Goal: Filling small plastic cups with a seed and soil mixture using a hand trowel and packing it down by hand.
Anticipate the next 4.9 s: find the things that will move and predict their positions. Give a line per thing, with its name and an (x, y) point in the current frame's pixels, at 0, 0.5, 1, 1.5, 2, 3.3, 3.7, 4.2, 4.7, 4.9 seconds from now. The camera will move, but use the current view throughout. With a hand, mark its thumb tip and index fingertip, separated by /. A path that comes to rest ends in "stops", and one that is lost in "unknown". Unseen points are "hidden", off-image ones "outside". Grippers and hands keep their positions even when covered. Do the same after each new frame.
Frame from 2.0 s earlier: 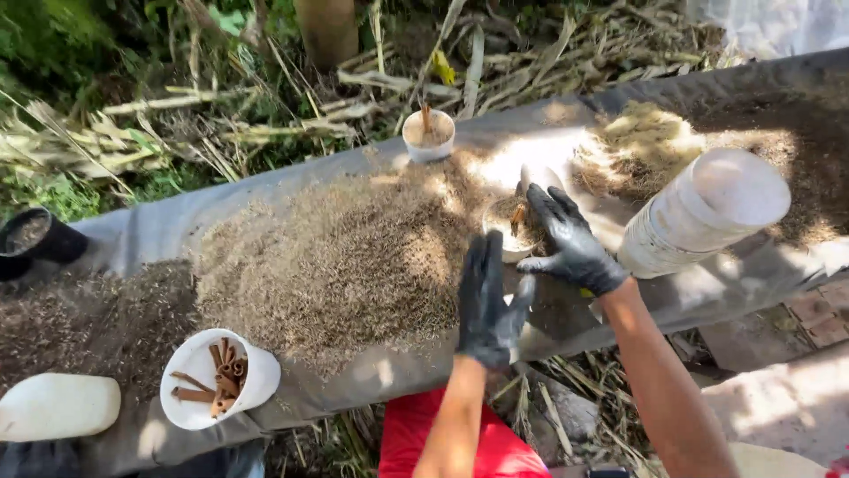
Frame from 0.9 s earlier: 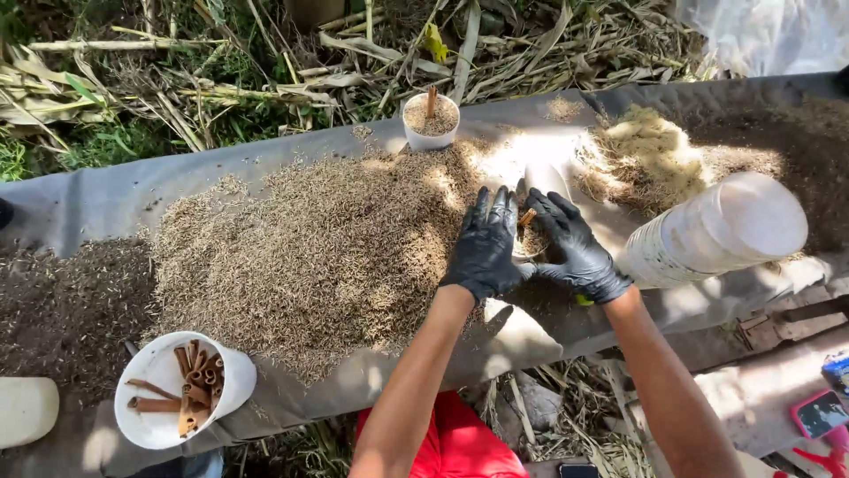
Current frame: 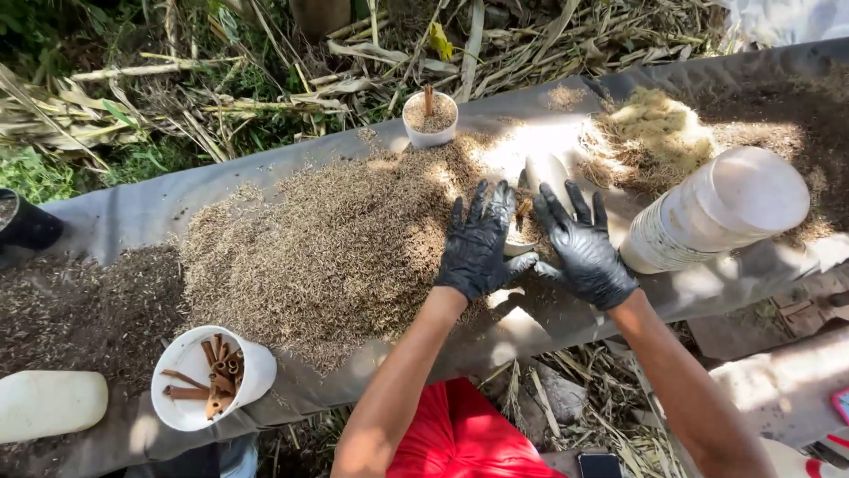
left hand: (521, 272)/(510, 211) (512, 256)/(508, 217) (540, 405)/(532, 352) (439, 431)/(434, 403) outside/(467, 456) (531, 278)/(535, 248) (528, 276)/(529, 236) (526, 252)/(511, 198) (541, 257)/(518, 187) (531, 267)/(519, 191)
right hand: (564, 251)/(530, 197) (536, 269)/(530, 216) (519, 272)/(547, 210) (511, 270)/(538, 214) (509, 267)/(532, 210) (526, 268)/(527, 236) (525, 267)/(532, 224) (529, 211)/(533, 181) (539, 244)/(523, 212) (536, 252)/(520, 209)

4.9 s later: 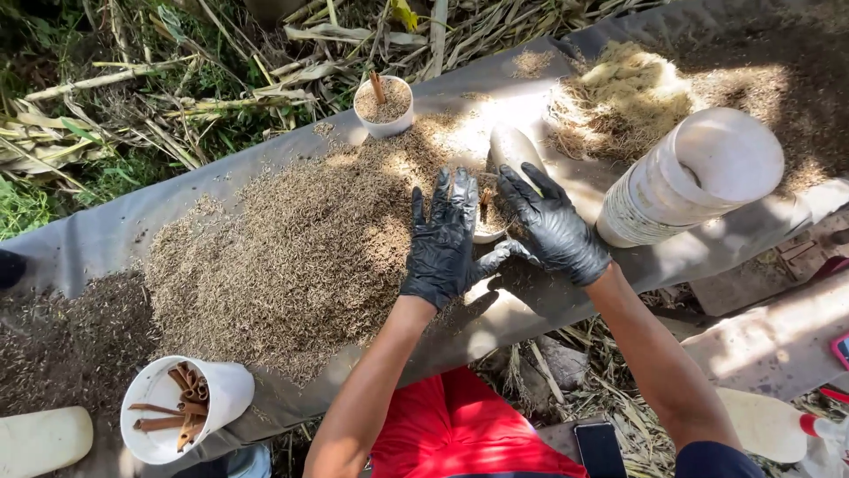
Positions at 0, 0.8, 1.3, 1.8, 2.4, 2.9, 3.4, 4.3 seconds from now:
left hand: (501, 253)/(479, 175) (493, 256)/(475, 181) (489, 247)/(466, 173) (490, 228)/(475, 174) (494, 248)/(480, 195) (485, 263)/(487, 230) (478, 252)/(483, 221) (483, 259)/(482, 218)
right hand: (513, 232)/(490, 190) (486, 255)/(477, 174) (500, 245)/(486, 185) (511, 235)/(493, 197) (485, 255)/(493, 202) (479, 247)/(482, 217) (484, 243)/(491, 213) (482, 242)/(487, 204)

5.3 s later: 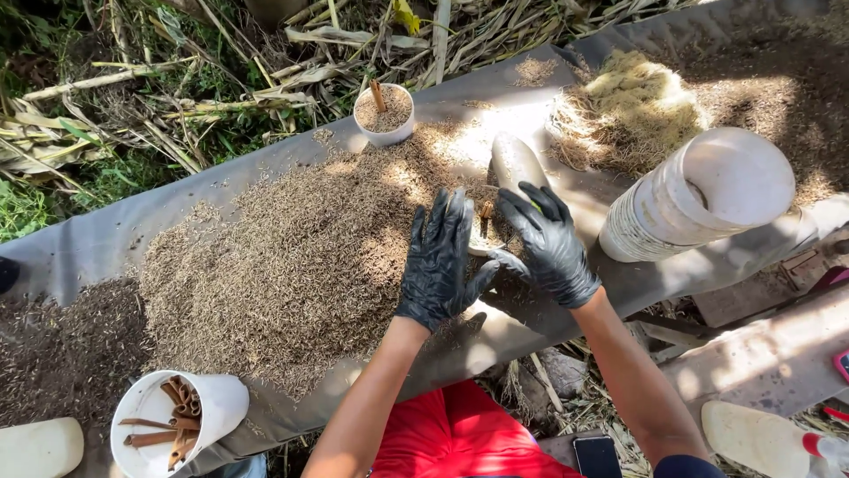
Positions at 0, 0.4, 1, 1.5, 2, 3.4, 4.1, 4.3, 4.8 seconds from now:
left hand: (497, 265)/(473, 206) (500, 269)/(480, 207) (503, 252)/(477, 197) (489, 245)/(452, 199) (495, 283)/(490, 236) (495, 245)/(474, 191) (490, 271)/(483, 194) (487, 268)/(481, 195) (491, 239)/(484, 186)
right hand: (503, 231)/(491, 204) (503, 227)/(483, 214) (499, 254)/(488, 205) (499, 268)/(492, 218) (479, 264)/(483, 226) (542, 184)/(519, 172) (504, 246)/(491, 204) (506, 240)/(492, 204) (498, 251)/(500, 198)

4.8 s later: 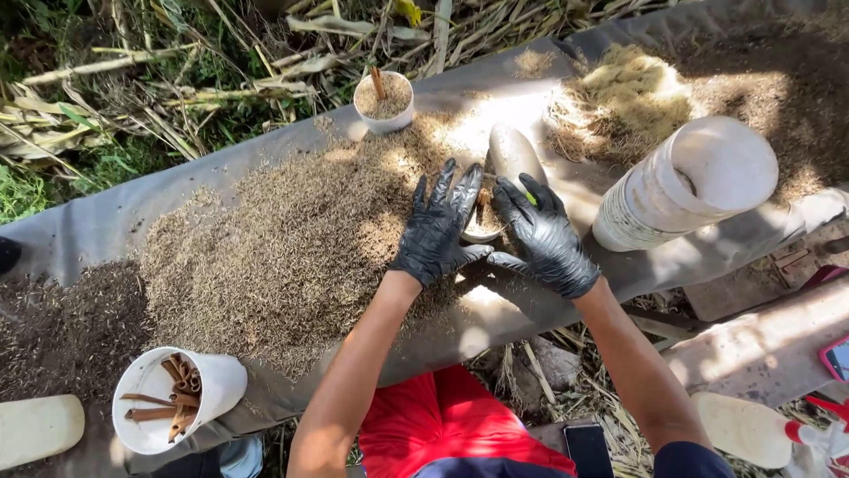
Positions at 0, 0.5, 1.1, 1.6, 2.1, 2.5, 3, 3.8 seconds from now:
left hand: (487, 225)/(482, 173) (492, 252)/(481, 182) (478, 227)/(479, 189) (486, 241)/(478, 199) (482, 237)/(472, 202) (484, 240)/(474, 192) (488, 254)/(481, 187) (492, 255)/(472, 193)
right hand: (495, 238)/(497, 186) (499, 241)/(494, 189) (489, 252)/(485, 201) (485, 260)/(482, 203) (491, 251)/(496, 192) (499, 219)/(482, 180) (503, 213)/(484, 178) (497, 248)/(493, 196)

